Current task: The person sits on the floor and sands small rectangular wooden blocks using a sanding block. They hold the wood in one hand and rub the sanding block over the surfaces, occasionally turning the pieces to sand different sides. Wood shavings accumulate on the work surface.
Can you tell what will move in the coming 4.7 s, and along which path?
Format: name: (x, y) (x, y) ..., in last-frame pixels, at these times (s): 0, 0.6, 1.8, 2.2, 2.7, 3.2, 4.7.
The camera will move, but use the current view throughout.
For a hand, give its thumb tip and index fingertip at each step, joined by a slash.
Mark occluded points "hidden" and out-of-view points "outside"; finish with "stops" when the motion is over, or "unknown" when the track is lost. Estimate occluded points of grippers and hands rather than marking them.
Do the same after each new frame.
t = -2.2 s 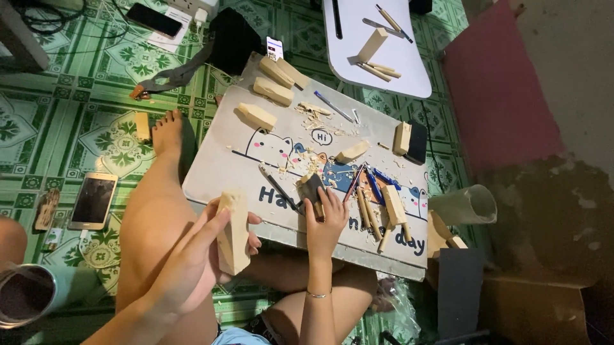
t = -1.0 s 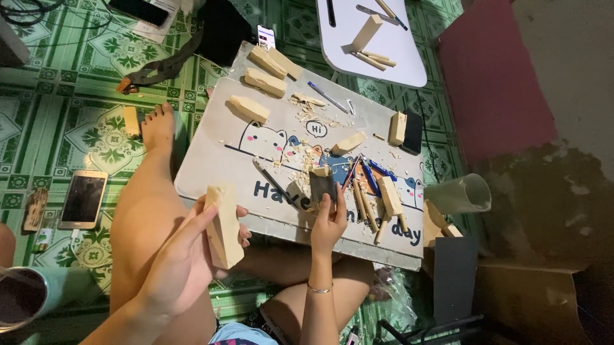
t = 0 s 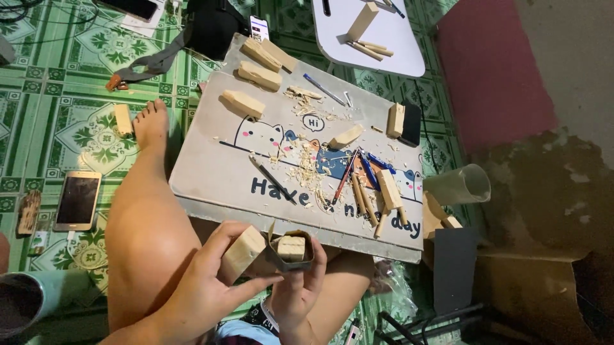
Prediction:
carved wooden block: (242, 255) (236, 261) (238, 269) (239, 271) (249, 246) (260, 273) (260, 268)
dark sandpaper piece: (290, 262) (294, 263) (280, 268) (281, 277) (294, 255) (329, 276) (304, 268)
wooden sanding block: (292, 247) (297, 249) (280, 258) (282, 270) (308, 248) (321, 276) (287, 257)
left hand: (272, 284)/(257, 235) (259, 282)/(252, 241) (266, 289)/(267, 246) (263, 295)/(271, 253) (258, 281)/(259, 217) (261, 307)/(275, 248) (264, 294)/(275, 243)
right hand: (295, 270)/(312, 241) (301, 271)/(308, 236) (276, 278)/(289, 246) (277, 289)/(288, 253) (299, 272)/(311, 242) (320, 285)/(342, 254) (295, 278)/(319, 255)

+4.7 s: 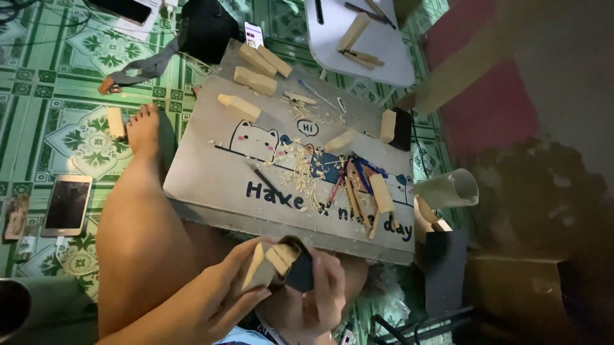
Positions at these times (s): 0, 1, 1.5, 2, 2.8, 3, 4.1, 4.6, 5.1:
carved wooden block: (255, 270) (254, 258) (251, 248) (248, 255) (245, 260) (248, 259) (242, 259) (243, 257) (247, 258)
dark sandpaper piece: (298, 269) (295, 255) (288, 266) (336, 129) (351, 140) (371, 168) (341, 178) (336, 180) (331, 182)
wooden sanding block: (282, 259) (279, 244) (264, 260) (330, 124) (345, 135) (364, 161) (331, 173) stops
left hand: (259, 296)/(269, 244) (260, 289)/(265, 234) (253, 284)/(258, 227) (250, 280)/(251, 231) (250, 284)/(252, 233) (252, 284)/(254, 234) (246, 284)/(249, 232) (245, 283)/(249, 233) (250, 284)/(251, 234)
right hand: (290, 279)/(313, 256) (285, 271)/(307, 244) (281, 275)/(297, 246) (327, 139)/(339, 125) (341, 152)/(354, 140) (361, 176)/(374, 167) (331, 189)/(346, 175) (325, 190)/(343, 179) (325, 198)/(331, 188)

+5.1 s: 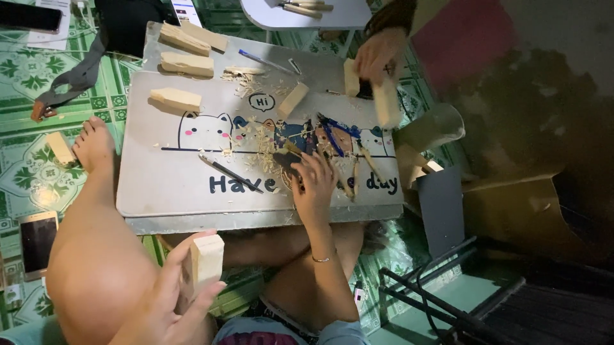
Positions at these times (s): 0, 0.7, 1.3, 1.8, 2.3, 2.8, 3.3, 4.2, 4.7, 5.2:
carved wooden block: (207, 265) (210, 266) (212, 267) (210, 266) (211, 267) (213, 266) (218, 263) (217, 264) (216, 261) (187, 262)
dark sandpaper piece: (290, 161) (287, 168) (287, 168) (287, 168) (287, 168) (287, 168) (287, 168) (292, 168) (290, 171) (242, 264)
wooden sanding block: (293, 152) (315, 144) (335, 138) (340, 202) (294, 189) (316, 152) (297, 160) (287, 167) (282, 158) (226, 248)
right hand: (294, 177)/(295, 165) (314, 174)/(317, 160) (349, 155)/(341, 143) (344, 172)/(338, 179) (329, 178)/(319, 172) (331, 168)/(311, 161) (307, 183)/(312, 170) (268, 192)/(312, 154) (283, 180)/(297, 170) (244, 279)/(256, 234)

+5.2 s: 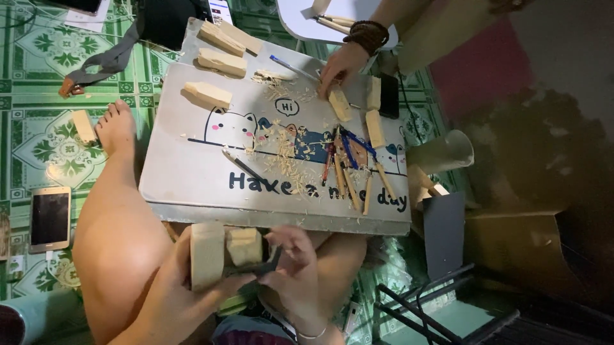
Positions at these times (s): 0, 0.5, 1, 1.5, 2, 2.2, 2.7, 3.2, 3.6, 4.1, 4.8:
carved wooden block: (207, 256) (214, 274) (214, 269) (202, 261) (199, 252) (204, 252) (230, 273) (240, 267) (238, 261) (254, 268) (243, 256)
dark sandpaper piece: (261, 265) (259, 303) (257, 304) (263, 278) (249, 283) (251, 282) (315, 257) (283, 282) (257, 275) (280, 243) (267, 231)
wooden sanding block: (245, 246) (257, 276) (256, 274) (248, 257) (249, 253) (249, 247) (337, 237) (271, 265) (260, 247) (288, 212) (277, 201)
left hand: (243, 285)/(224, 232) (244, 317)/(240, 266) (241, 313)/(240, 254) (237, 295)/(224, 240) (236, 294)/(229, 244) (237, 287)/(226, 234) (242, 305)/(248, 255) (252, 298)/(246, 234) (254, 296)/(238, 228) (262, 289)/(245, 236) (249, 276)/(238, 226)
right hand: (259, 279)/(274, 236) (278, 283)/(255, 266) (280, 293)/(258, 277) (272, 283)/(287, 274) (267, 267)/(258, 255) (272, 263)/(242, 258) (333, 258)/(324, 225) (278, 286)/(288, 246) (244, 281)/(258, 226) (276, 258)/(291, 225) (267, 246)/(294, 198)

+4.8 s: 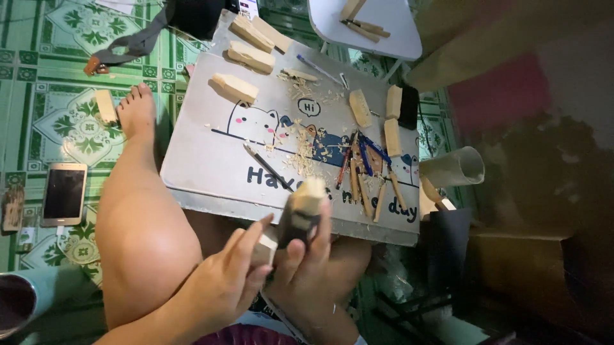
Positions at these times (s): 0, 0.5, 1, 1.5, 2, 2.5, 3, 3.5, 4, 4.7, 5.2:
carved wooden block: (264, 249) (264, 244) (271, 247) (259, 235) (253, 234) (267, 246) (265, 247) (260, 238) (268, 238) (237, 283) (222, 296)
dark sandpaper piece: (298, 227) (291, 229) (302, 234) (284, 241) (277, 249) (300, 233) (298, 238) (289, 240) (292, 230) (350, 192) (343, 191)
wooden sanding block: (308, 198) (297, 204) (311, 206) (292, 211) (285, 220) (312, 203) (313, 210) (298, 213) (301, 204) (365, 178) (353, 174)
left hand: (267, 269)/(261, 219) (264, 271)/(263, 218) (266, 269)/(273, 220) (258, 259)/(264, 209) (252, 257)/(257, 207) (264, 267)/(264, 222) (262, 269)/(264, 218) (260, 259)/(263, 210) (262, 263)/(271, 215) (220, 268)/(260, 235) (222, 252)/(278, 266)
right hand: (295, 241)/(325, 197) (291, 244)/(300, 210) (299, 249)/(321, 206) (286, 249)/(308, 203) (276, 260)/(298, 217) (297, 248)/(325, 211) (293, 256)/(322, 222) (286, 254)/(313, 221) (293, 248)/(313, 217) (353, 198)/(364, 185) (348, 196)/(358, 182)

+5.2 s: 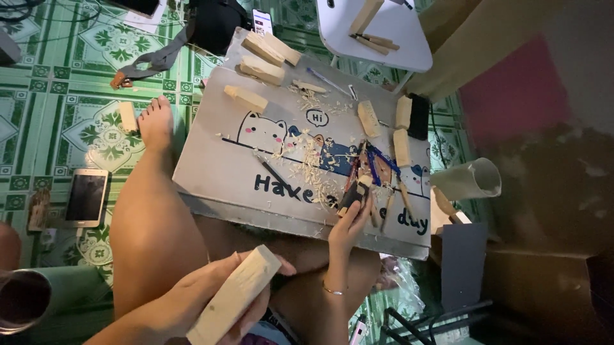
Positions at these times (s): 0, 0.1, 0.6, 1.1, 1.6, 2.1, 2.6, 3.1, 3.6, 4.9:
carved wooden block: (235, 295) (232, 299) (250, 305) (257, 299) (186, 211) (200, 196) (201, 197) (196, 205) (192, 212) (195, 215)
dark sandpaper piece: (353, 199) (353, 198) (353, 198) (354, 199) (351, 192) (351, 187) (348, 190) (338, 186) (337, 182) (338, 189)
wooden sanding block: (364, 183) (363, 182) (362, 184) (363, 184) (360, 178) (360, 169) (359, 182) (343, 176) (345, 169) (331, 170)
left hand: (237, 253)/(289, 269) (234, 250)/(289, 277) (184, 170)/(192, 175) (165, 94)/(166, 102) (159, 185)/(206, 172) (175, 171)/(214, 162) (180, 172)/(218, 162) (170, 183)/(213, 171) (166, 187)/(211, 172) (175, 191)/(214, 174)
right hand: (358, 205)/(368, 191) (357, 204)/(367, 190) (356, 206)/(366, 193) (357, 206)/(366, 192) (347, 197)/(364, 190) (344, 189)/(356, 183) (344, 193)/(361, 186) (327, 195)/(338, 185) (329, 193)/(347, 181) (336, 196)/(342, 188)

